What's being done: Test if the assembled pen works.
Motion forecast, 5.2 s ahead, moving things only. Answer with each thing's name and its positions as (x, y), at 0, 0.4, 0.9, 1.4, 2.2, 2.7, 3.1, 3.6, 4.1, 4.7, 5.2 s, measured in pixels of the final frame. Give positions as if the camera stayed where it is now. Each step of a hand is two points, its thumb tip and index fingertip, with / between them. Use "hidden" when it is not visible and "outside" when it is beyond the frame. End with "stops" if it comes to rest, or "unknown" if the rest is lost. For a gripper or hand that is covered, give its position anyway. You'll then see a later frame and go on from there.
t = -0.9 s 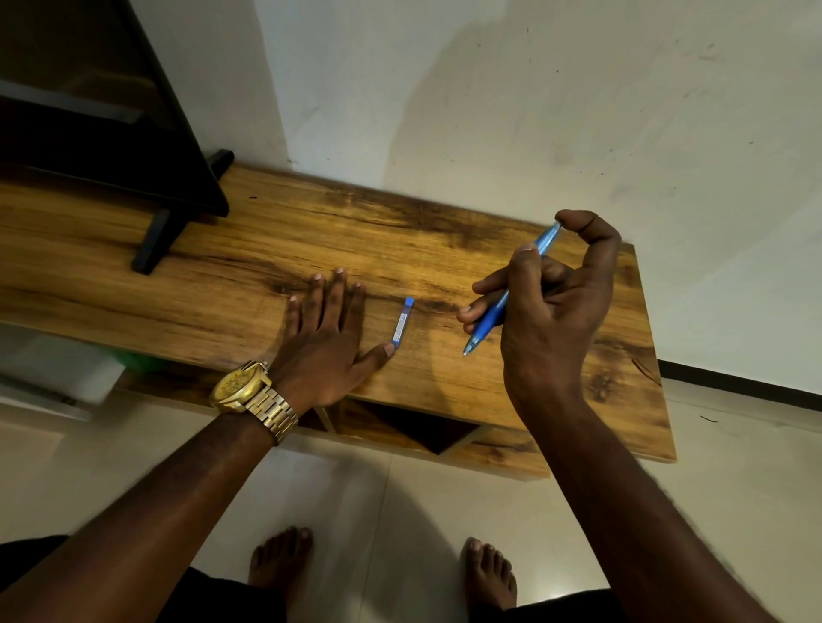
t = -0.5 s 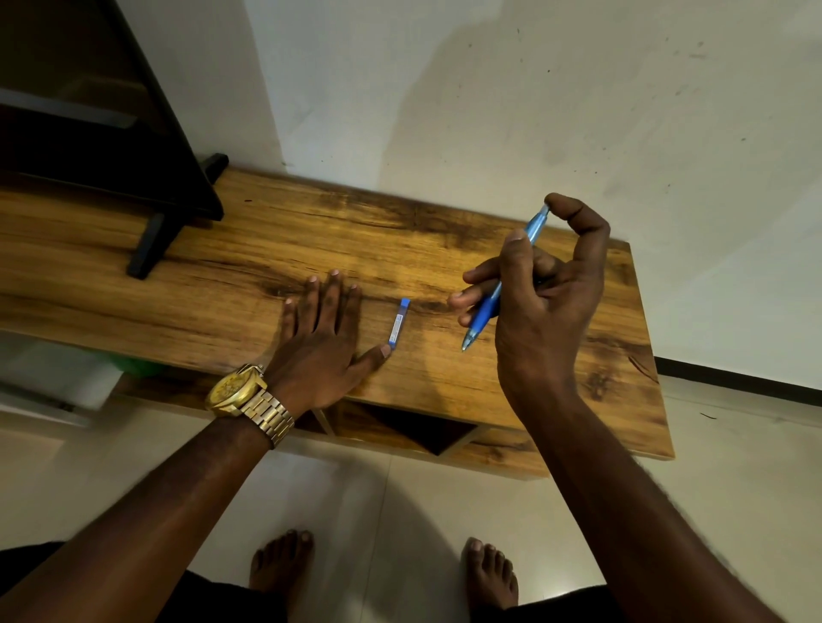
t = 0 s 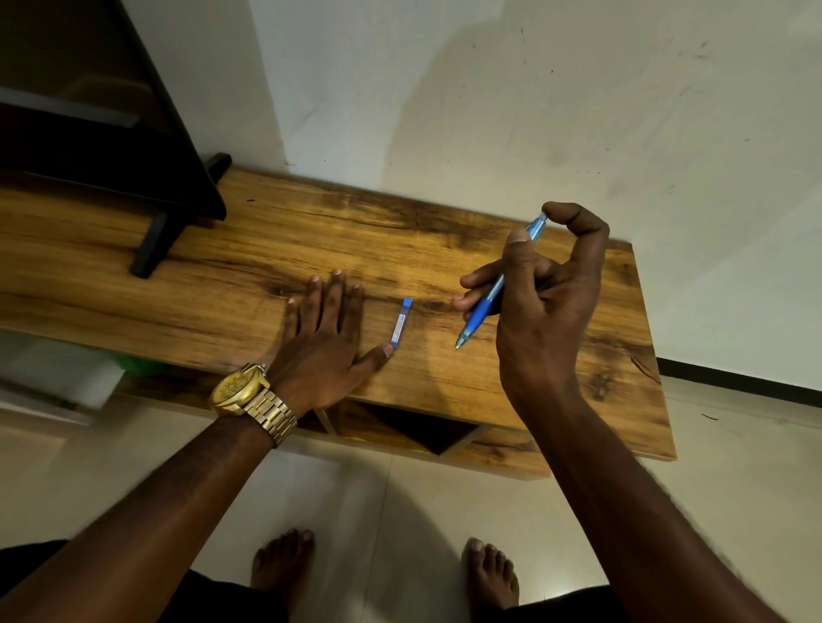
blue mechanical pencil: (501, 281) (498, 270) (493, 273) (499, 268) (507, 266) (504, 268) (518, 261) (529, 264) (543, 261) (536, 263) (529, 264)
right hand: (523, 232)/(540, 211) (516, 230)/(545, 207) (514, 234)/(541, 218) (521, 234)/(552, 222) (532, 230)/(563, 215) (532, 229)/(562, 216) (545, 225)/(578, 211) (559, 219)/(596, 202) (573, 218)/(614, 196) (566, 220)/(605, 198) (555, 225)/(598, 201)

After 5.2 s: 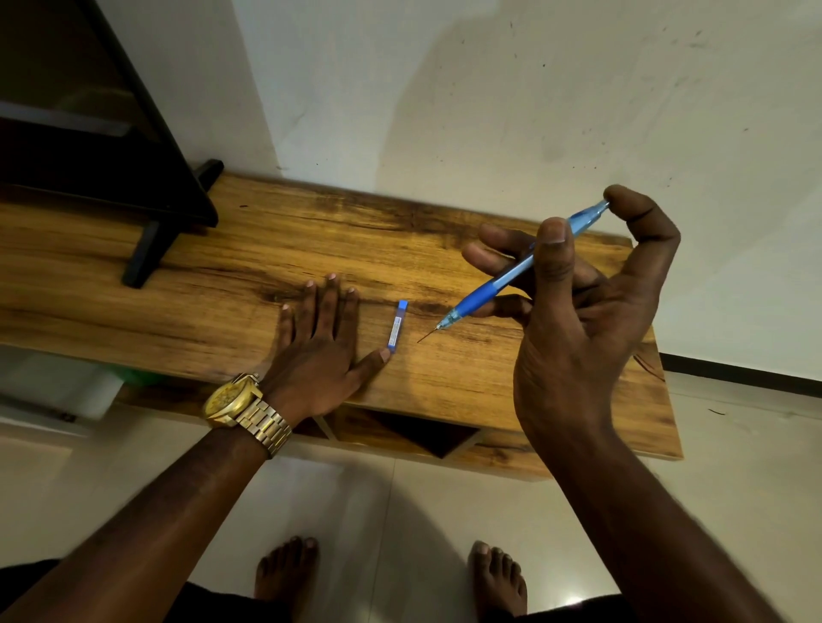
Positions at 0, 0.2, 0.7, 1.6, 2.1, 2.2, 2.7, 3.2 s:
blue mechanical pencil: (523, 265) (520, 267) (516, 268) (509, 270) (482, 282) (481, 284) (482, 282) (441, 330)
left hand: (384, 350)/(350, 287) (384, 349)/(351, 286) (384, 350)/(351, 285) (407, 329)/(388, 322) (412, 336)/(392, 327) (412, 338)/(393, 330) (414, 342)/(397, 332) (358, 327)/(342, 283)
right hand: (548, 223)/(592, 197) (548, 223)/(589, 199) (544, 226)/(582, 200) (541, 231)/(564, 217) (509, 241)/(533, 221) (506, 246)/(529, 223) (505, 246)/(528, 223) (436, 295)/(462, 279)

